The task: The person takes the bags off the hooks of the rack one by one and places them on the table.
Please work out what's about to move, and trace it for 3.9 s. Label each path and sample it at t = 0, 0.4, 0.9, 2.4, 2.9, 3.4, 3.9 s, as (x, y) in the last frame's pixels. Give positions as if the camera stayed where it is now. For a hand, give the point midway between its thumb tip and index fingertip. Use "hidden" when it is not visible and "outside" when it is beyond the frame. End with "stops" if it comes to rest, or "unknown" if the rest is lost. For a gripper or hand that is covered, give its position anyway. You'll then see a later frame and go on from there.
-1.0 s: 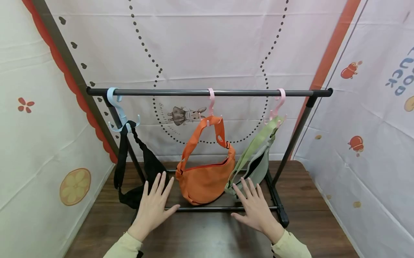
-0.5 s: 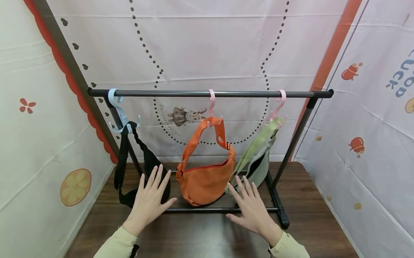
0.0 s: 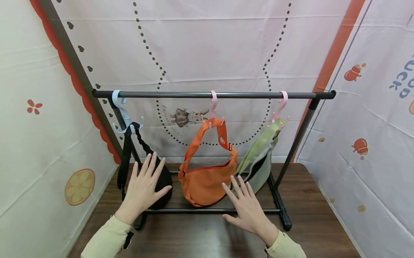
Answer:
left hand: (166, 173) (158, 159) (144, 141) (113, 94) stops
right hand: (218, 200) (212, 203) (209, 210) (185, 205) (165, 182) (144, 156) (132, 139)

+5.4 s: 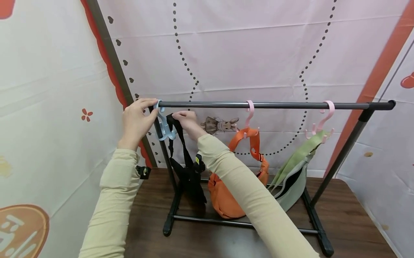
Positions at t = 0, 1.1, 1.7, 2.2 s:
black shoulder bag: (192, 183) (198, 199) (200, 211) (189, 211)
left hand: (154, 103) (160, 153) (189, 215) (183, 216)
right hand: (170, 115) (184, 114) (183, 116) (180, 122)

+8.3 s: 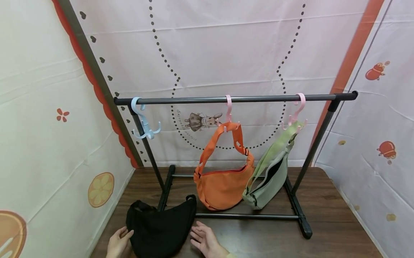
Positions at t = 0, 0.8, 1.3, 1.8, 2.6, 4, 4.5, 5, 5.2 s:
left hand: (126, 230) (163, 182) (187, 155) (208, 160) (231, 136) (230, 103) (227, 102) stops
right hand: (193, 227) (208, 206) (213, 199) (214, 203) (214, 205) unknown

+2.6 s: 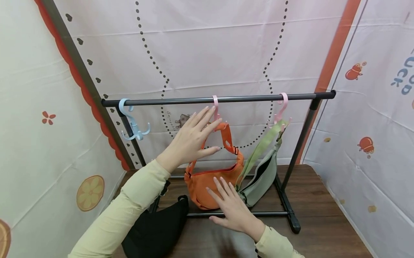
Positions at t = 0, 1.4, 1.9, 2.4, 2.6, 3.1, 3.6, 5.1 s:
left hand: (218, 134) (217, 103) (214, 102) stops

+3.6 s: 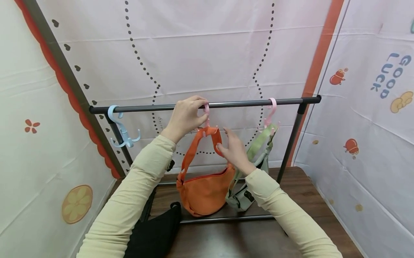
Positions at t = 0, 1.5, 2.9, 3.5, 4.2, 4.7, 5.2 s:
orange shoulder bag: (204, 195) (207, 194) (208, 187) (205, 202) stops
left hand: (205, 107) (205, 107) (205, 106) (204, 106) (193, 144) (179, 190) (186, 209)
right hand: (218, 136) (218, 130) (216, 114) (211, 117) (210, 116) (209, 118) (209, 120)

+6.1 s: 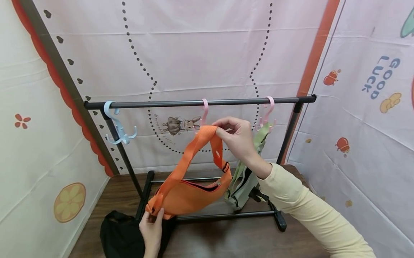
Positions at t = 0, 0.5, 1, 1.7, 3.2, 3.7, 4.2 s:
orange shoulder bag: (191, 199) (187, 202) (182, 211) (179, 217) (151, 201) (158, 201) (169, 209)
left hand: (157, 206) (149, 213) (143, 219) (136, 224) (106, 213) (113, 216) (124, 219)
right hand: (212, 127) (216, 127) (211, 135) (205, 155) (205, 173) (204, 180) (213, 200)

